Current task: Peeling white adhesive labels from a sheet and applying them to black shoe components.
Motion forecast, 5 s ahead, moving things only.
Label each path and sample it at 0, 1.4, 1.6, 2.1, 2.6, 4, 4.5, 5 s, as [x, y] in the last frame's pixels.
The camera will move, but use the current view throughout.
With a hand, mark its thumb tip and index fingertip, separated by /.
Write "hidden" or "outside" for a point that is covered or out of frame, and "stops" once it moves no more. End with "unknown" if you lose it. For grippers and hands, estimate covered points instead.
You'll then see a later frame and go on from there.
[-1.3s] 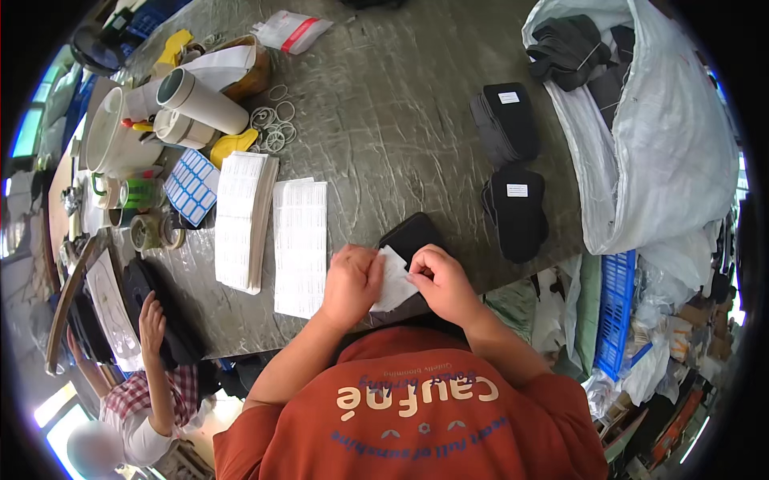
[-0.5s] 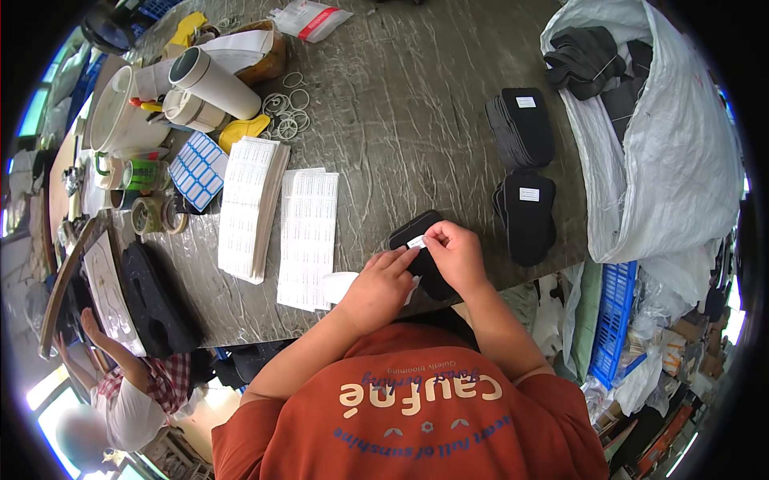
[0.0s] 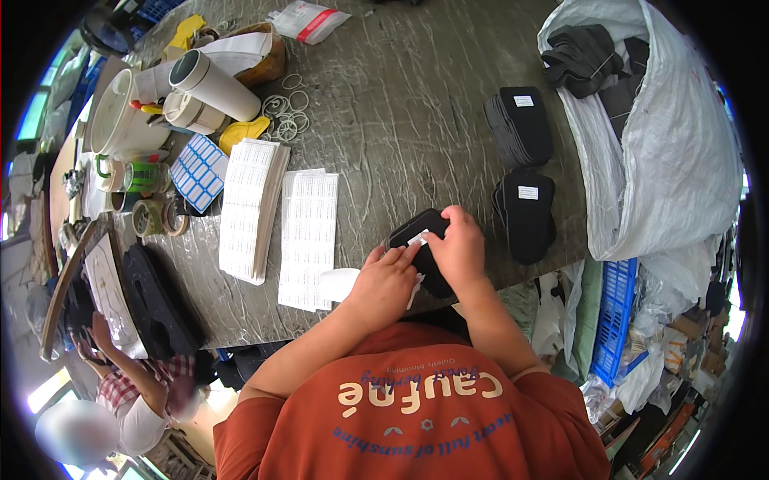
white label backing sheet: [339, 284] [415, 281] [395, 288] [335, 291] [335, 281] [387, 304] [335, 297] [336, 295]
black shoe piece: [424, 252] [528, 216] [528, 216] [528, 216] [528, 216] hidden hidden hidden
black shoe piece: hidden [423, 243] [423, 243] [423, 243] [420, 251] [526, 217] stops
small white adhesive label: [418, 239] [525, 193] [525, 193] [525, 193] [525, 193] hidden hidden hidden
small white adhesive label: hidden hidden [409, 267] [414, 241] [415, 237] [518, 197] stops
small white adhesive label: hidden hidden hidden hidden hidden [415, 258] [413, 240] [409, 241]
left hand: [411, 284]/[405, 278] [403, 261]/[398, 264] [384, 261]/[380, 264] [403, 289]/[397, 282] [407, 287]/[401, 280] [386, 273]/[372, 284] [409, 295]/[396, 294] [412, 294]/[397, 292]
right hand: [430, 232]/[444, 218] [428, 253]/[432, 246] [418, 257]/[424, 258] [420, 238]/[425, 236] [421, 232]/[434, 219] [427, 250]/[430, 251] [422, 230]/[426, 229] [415, 233]/[421, 232]

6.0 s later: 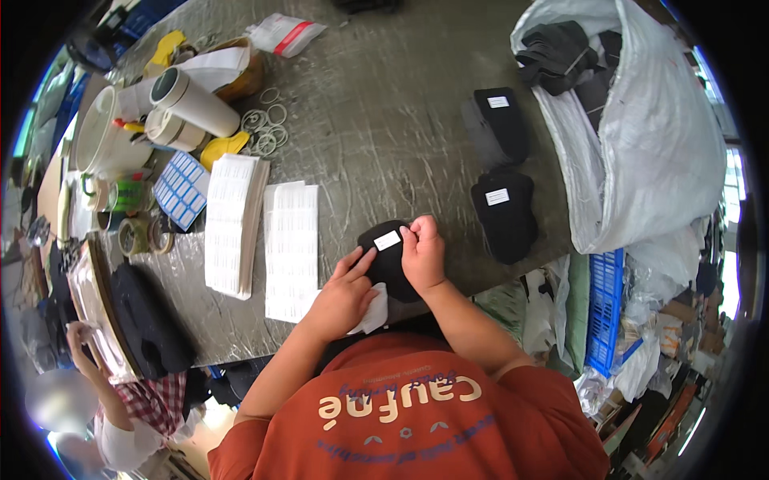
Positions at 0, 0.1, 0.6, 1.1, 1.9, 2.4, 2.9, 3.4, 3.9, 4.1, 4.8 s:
white label backing sheet: [373, 310] [371, 308] [372, 302] [385, 290] [373, 307] [372, 310] [356, 322] [314, 320] [309, 318] [309, 313] [310, 323]
black shoe piece: [392, 260] [396, 258] [504, 211] [516, 208] stops
small white adhesive label: [387, 240] [396, 237] [498, 191] [508, 189] stops
small white adhesive label: hidden hidden hidden hidden hidden hidden [374, 293] [385, 254] [383, 252] [385, 251] [396, 249]
left hand: [375, 295]/[363, 294] [368, 295]/[357, 294] [366, 285]/[353, 286] [372, 272]/[365, 277] [369, 286]/[363, 284] [360, 294]/[356, 296] [342, 285]/[340, 289] [384, 301]/[375, 297] [383, 299]/[377, 291] [383, 298]/[377, 291] [381, 305]/[375, 303]
right hand: [403, 230]/[414, 233] [419, 226]/[428, 232] [473, 242]/[487, 216] [438, 276]/[455, 247] [386, 302]/[386, 283] [384, 309]/[386, 296] [387, 293]/[393, 288] [392, 247]/[397, 247] [391, 247]/[397, 243] [392, 245]/[401, 234] [416, 231]/[427, 230]

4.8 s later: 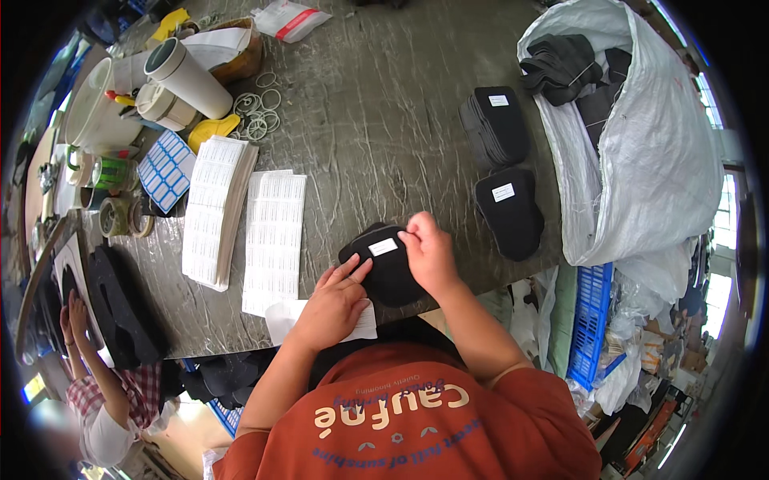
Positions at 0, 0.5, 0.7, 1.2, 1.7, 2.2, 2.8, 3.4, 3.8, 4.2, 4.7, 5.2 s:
white label backing sheet: [287, 320] [370, 304] [368, 302] [359, 325] [297, 338] [291, 344] [284, 312] [364, 308] [356, 308] [354, 314] [350, 334] [367, 322]
black shoe piece: [387, 265] [511, 209] [511, 209] [511, 209] [511, 209] [511, 209] [511, 209] [511, 209] hidden hidden hidden hidden
black shoe piece: hidden [381, 262] [381, 262] [381, 262] [381, 262] [381, 262] [379, 262] [376, 262] [513, 210] stops
small white adhesive label: [382, 247] [507, 188] [507, 188] [507, 188] [507, 188] [507, 188] [507, 188] [507, 188] hidden hidden hidden hidden
small white adhesive label: hidden hidden hidden [373, 259] [366, 259] [365, 256] [370, 247] [369, 249] [508, 188] stops
left hand: [362, 305]/[356, 303] [361, 279]/[357, 282] [353, 276]/[349, 283] [370, 307]/[361, 300] [369, 307]/[360, 302] [368, 308]/[365, 300] [371, 294]/[364, 290] [351, 292]/[349, 287] [351, 281]/[346, 280] [344, 282]/[340, 285] [323, 287]/[322, 296] [352, 300]/[347, 296]
right hand: [404, 230]/[415, 229] [462, 235]/[467, 225] [383, 289]/[384, 281] [379, 250]/[383, 248] [372, 251]/[376, 249] [370, 248]/[378, 239] [371, 238]/[378, 231] [383, 233]/[391, 234] [528, 187]/[541, 185] [365, 279]/[368, 273] [349, 297]/[352, 294] [389, 259]/[400, 239]

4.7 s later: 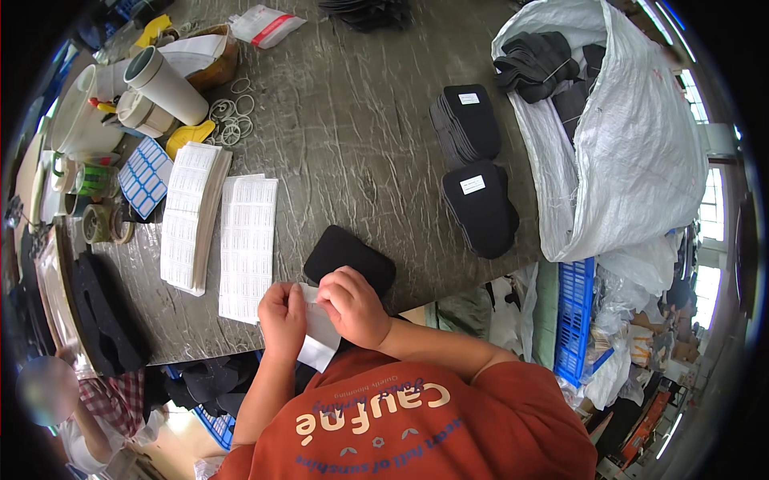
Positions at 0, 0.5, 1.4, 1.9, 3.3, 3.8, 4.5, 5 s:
white label backing sheet: [316, 334] [336, 323] [316, 278] stops
stack of labeled black shoe pieces: hidden hidden [512, 202] [438, 162] [426, 205] hidden hidden [447, 255]
stack of labeled black shoe pieces: hidden hidden hidden [470, 186] [461, 208] [402, 204] [404, 204] [424, 196]
small white adhesive label: [472, 185] [472, 185] [481, 164] [391, 132] [380, 158] hidden hidden [391, 183]
small white adhesive label: hidden [356, 230] [520, 191] [525, 188] [514, 186] [459, 173] [457, 171] hidden
left hand: [296, 289]/[296, 299] [326, 303]/[321, 298] [445, 169]/[440, 176] [366, 150]/[380, 150] [348, 149]/[347, 146] [379, 154]/[378, 156] [377, 153]/[374, 154] [377, 207]/[394, 198]
right hand: [321, 299]/[324, 295] [361, 260]/[371, 240] [502, 217]/[513, 194] [502, 203]/[520, 189] [474, 222]/[502, 192] [448, 214]/[451, 180] [435, 210]/[449, 176] [454, 204]/[458, 173]

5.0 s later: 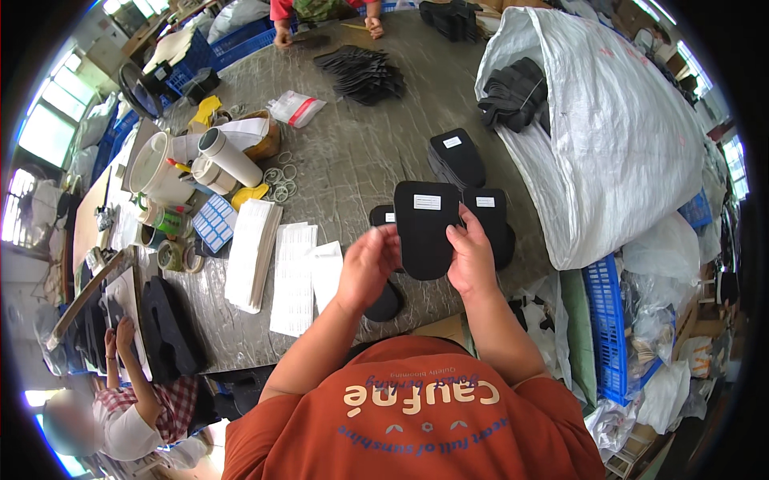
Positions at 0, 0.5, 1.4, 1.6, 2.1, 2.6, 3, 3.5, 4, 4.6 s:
white label backing sheet: [327, 274] [327, 274] [327, 274] [327, 274] [327, 274] [331, 291] [325, 263] [323, 288] [327, 342] [313, 330]
stack of labeled black shoe pieces: [382, 220] [382, 220] [382, 220] [382, 220] [382, 220] [382, 220] [388, 230] [486, 216] [493, 215] [493, 215]
stack of labeled black shoe pieces: [427, 228] [430, 227] [486, 222] [493, 220] [494, 245] [487, 227] [494, 228] hidden hidden hidden
small white adhesive label: [389, 217] [389, 217] [389, 217] [389, 217] [389, 217] [389, 217] [395, 215] [494, 191] stops
small white adhesive label: hidden hidden [510, 184] [510, 187] [481, 190] [451, 195] [425, 199] [397, 237] [364, 279] [364, 282]
left hand: [380, 235]/[396, 229] [412, 264]/[410, 249] [409, 290]/[405, 278] [414, 283]/[410, 275] [459, 243]/[465, 229] [351, 264]/[347, 260] [364, 294]/[350, 267] [317, 262]/[320, 246] [341, 334]/[347, 327] [354, 327]/[353, 322]
right hand: [445, 228]/[451, 205] [452, 227]/[455, 201] [500, 212]/[507, 190] [505, 214]/[510, 192] [495, 235]/[489, 213] [485, 222]/[505, 195] [403, 252]/[425, 208] [506, 225]/[532, 183] [374, 277]/[377, 278] [374, 280]/[377, 280]

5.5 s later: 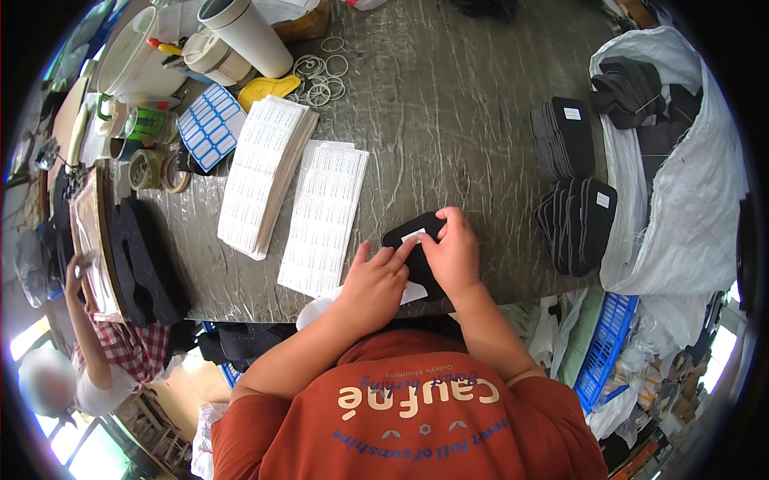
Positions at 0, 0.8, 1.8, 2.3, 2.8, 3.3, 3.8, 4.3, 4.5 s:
white label backing sheet: [361, 302] [407, 307] [408, 291] [403, 301] [405, 307] [444, 314] hidden hidden hidden
black shoe piece: [417, 257] [421, 256] [582, 227] stops
small white adhesive label: [413, 236] [417, 234] [587, 207] stops
small white adhesive label: hidden hidden hidden hidden hidden [481, 219] [558, 391] [540, 281] [419, 240]
left hand: [400, 288]/[397, 274] [396, 297]/[396, 288] [381, 262]/[387, 232] [391, 273]/[383, 271] [394, 291]/[388, 273] [416, 279]/[413, 271] [434, 293]/[438, 279] [393, 291]/[400, 278] [393, 292]/[400, 271]
right hand: [424, 234]/[440, 218] [432, 232]/[444, 227] [411, 272]/[413, 253] [404, 272]/[406, 259] [412, 264]/[415, 265] [453, 284]/[493, 240] [546, 371]/[560, 386] [545, 294]/[555, 291] [431, 246]/[435, 247]

